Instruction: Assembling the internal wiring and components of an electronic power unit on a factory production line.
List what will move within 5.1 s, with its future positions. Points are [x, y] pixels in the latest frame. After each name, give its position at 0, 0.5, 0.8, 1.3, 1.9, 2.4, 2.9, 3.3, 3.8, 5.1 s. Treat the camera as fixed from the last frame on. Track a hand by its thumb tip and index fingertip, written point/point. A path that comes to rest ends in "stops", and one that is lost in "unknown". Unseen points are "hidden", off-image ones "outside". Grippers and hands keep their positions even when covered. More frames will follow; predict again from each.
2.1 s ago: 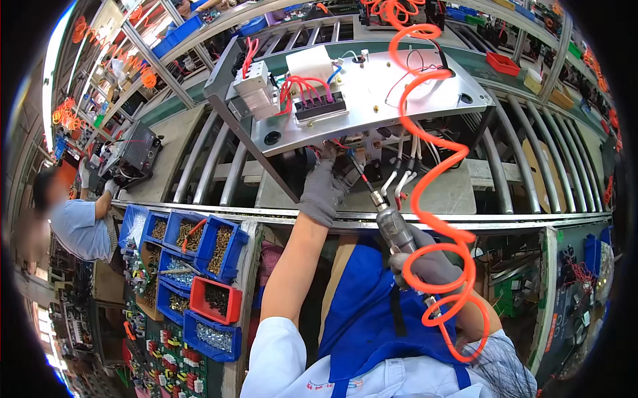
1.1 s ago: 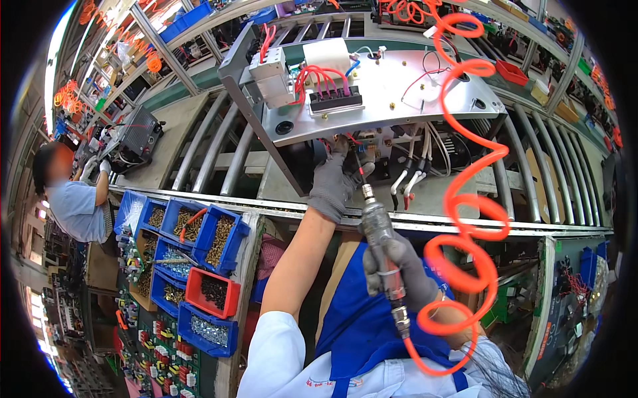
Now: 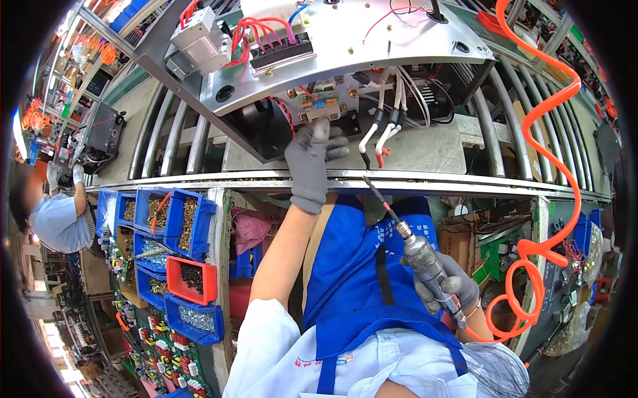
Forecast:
pneumatic screwdriver with orange coiled hose: [424, 261] [432, 258] [446, 249] [443, 250] [411, 255] [421, 259] [454, 251] [469, 244] [479, 235] [469, 249]
white cable with red sleeve: [385, 137] [385, 137] [385, 137] [385, 137] [385, 137] [385, 137] [378, 139] [361, 82] [398, 76] [381, 98]
brass screw: hidden hidden hidden hidden [333, 174] [353, 179] [404, 135] [432, 128] [452, 122] [422, 120]
left hand: [322, 121]/[328, 124] [318, 110]/[327, 113] [344, 162]/[348, 154] [370, 139]/[380, 141] [319, 168]/[334, 166] [341, 172]/[356, 171] [388, 174]/[378, 174] [309, 110]/[328, 98] [351, 86]/[383, 71] [367, 119]/[360, 92]
right hand: [453, 285]/[407, 262] [466, 280]/[409, 258] [481, 272]/[423, 250] [461, 257]/[401, 233] [431, 286]/[397, 257] [445, 286]/[403, 263] [481, 284]/[429, 249] [497, 273]/[443, 240] [501, 272]/[452, 230] [497, 291]/[437, 247]

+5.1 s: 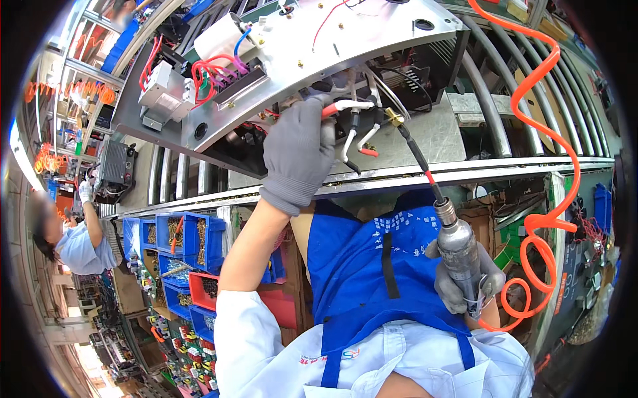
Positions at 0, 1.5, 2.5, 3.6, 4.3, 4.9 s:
pneumatic screwdriver with orange coiled hose: [460, 251] [456, 270] [413, 254] hidden hidden hidden
white cable with red sleeve: [344, 104] [324, 83] [315, 82] [294, 87] [293, 85] [288, 96]
brass screw: [394, 117] [390, 137] [349, 160] hidden hidden hidden
left hand: [337, 126]/[325, 101] [305, 93]/[297, 104] [291, 97]/[287, 85] [295, 108]/[286, 100] [292, 104]/[282, 100] [293, 108]/[282, 104]
right hand: [493, 296]/[425, 250] [492, 301]/[421, 265] [451, 279]/[394, 266] unknown

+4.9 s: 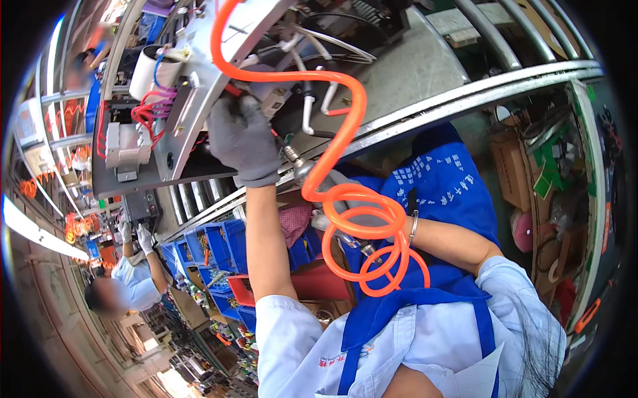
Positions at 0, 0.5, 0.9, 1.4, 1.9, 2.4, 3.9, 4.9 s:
pneumatic screwdriver with orange coiled hose: hidden hidden [323, 185] [330, 184] [330, 182] [326, 187] [317, 192] [308, 197]
white cable with red sleeve: [236, 88] [237, 80] [239, 71] stops
left hand: [247, 97]/[234, 97] [234, 97]/[249, 77] [243, 86]/[242, 39] [250, 88]/[256, 76] [243, 82]/[238, 65] [229, 92]/[242, 69] [229, 91]/[221, 50] [244, 86]/[227, 40]

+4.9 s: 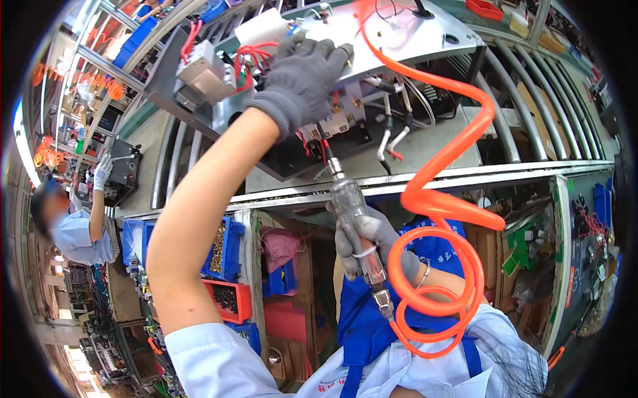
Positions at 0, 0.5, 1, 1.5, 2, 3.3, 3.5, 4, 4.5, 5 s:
pneumatic screwdriver with orange coiled hose: [353, 211] [352, 207] [355, 202] [470, 219] [463, 147] [470, 152] stops
small circuit board with blue capacitor: [322, 171] [322, 171] [322, 171] [322, 171] [322, 171] [322, 171] [322, 171] [322, 171] [322, 171] [345, 154]
brass screw: hidden hidden hidden hidden hidden [383, 182] [390, 200] [415, 204] [362, 197] [350, 172]
left hand: [330, 94]/[343, 50] [331, 91]/[342, 47] [336, 86]/[344, 48] [390, 89]/[368, 49] [392, 72]/[371, 47] [379, 179]/[378, 175] [385, 188]/[395, 193] [413, 199]/[409, 185] [315, 187]/[328, 182] [347, 172]/[353, 161]
right hand: [359, 215]/[329, 210] [363, 205]/[343, 228] [368, 200]/[338, 207] [489, 230]/[452, 219] [458, 160]/[462, 142] [478, 157]/[477, 139] [525, 158]/[516, 148] [425, 215]/[423, 196] [366, 198]/[363, 191] [356, 178]/[348, 165]

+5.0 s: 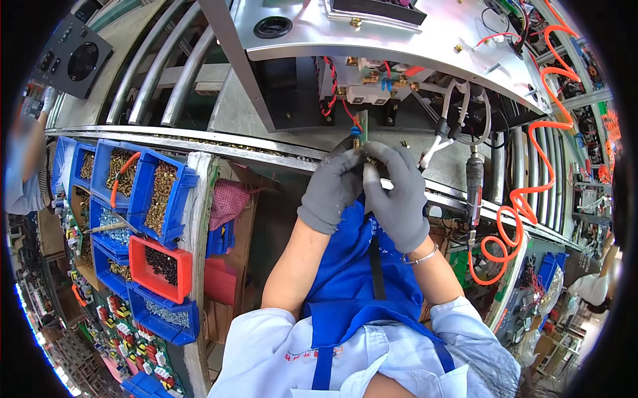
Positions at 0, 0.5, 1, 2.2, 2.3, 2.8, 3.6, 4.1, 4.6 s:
white cable with black sleeve: [431, 151] [431, 151] [431, 151] [431, 151] [431, 151] [431, 151] [431, 151] [431, 151] [447, 128]
small circuit board with blue capacitor: [361, 131] [367, 126] [365, 130] [353, 127] [353, 127] [364, 129] [369, 115] [361, 118] [367, 113]
brass screw: [367, 159] [380, 128] [379, 132] [355, 126] [353, 126] [358, 119] [365, 108] [358, 111] [350, 114]
left hand: [353, 151]/[363, 141] [349, 135]/[363, 131] [348, 128]/[351, 123] [347, 131]/[348, 118] [346, 131]/[349, 119] [354, 119]/[359, 112] [347, 120]/[356, 102] [344, 117]/[352, 103] [346, 117]/[348, 105]
right hand: [371, 169]/[369, 151] [386, 135]/[388, 120] [384, 141]/[386, 124] [358, 132]/[358, 121] [362, 130]/[365, 118] [373, 131]/[374, 117] [377, 128]/[376, 115] [372, 133]/[375, 107] [426, 174]/[414, 161]

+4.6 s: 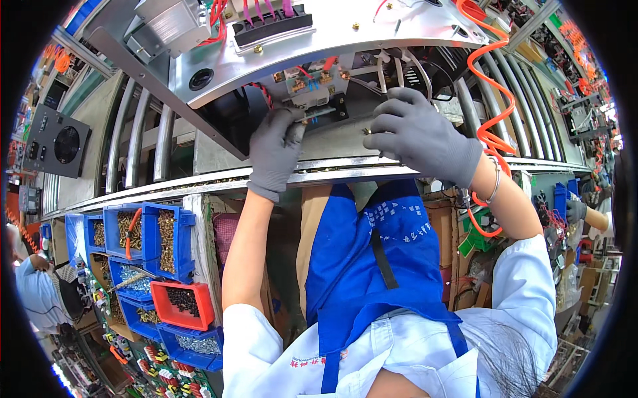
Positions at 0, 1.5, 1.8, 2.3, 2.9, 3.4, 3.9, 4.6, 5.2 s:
pneumatic screwdriver with orange coiled hose: [465, 191] [465, 191] [465, 191] [462, 155] [377, 211] [362, 202] [361, 202] [360, 203] [342, 207]
white cable with black sleeve: [385, 99] [333, 96] stops
small circuit board with blue capacitor: [317, 115] [315, 111] [311, 110] [308, 110] [311, 108] [312, 109] [313, 108] [313, 108] [302, 107]
brass screw: [303, 121] hidden hidden [296, 112] [299, 111] [299, 112] [302, 111] [302, 113] [290, 111]
left hand: [301, 125]/[298, 115] [304, 119]/[292, 111] [297, 119]/[288, 111] [292, 118]/[288, 110] [288, 116]/[287, 109] [290, 115]/[286, 109] [290, 115]/[288, 109] [291, 115]/[283, 111] [283, 115]/[276, 111]
right hand: [385, 149]/[369, 141] [404, 153]/[416, 99] [528, 108]/[523, 100] [448, 159]/[441, 148] [357, 241]/[354, 185] [342, 228]/[345, 171] [344, 229]/[339, 179] [355, 210]/[333, 187] [335, 209]/[318, 185]

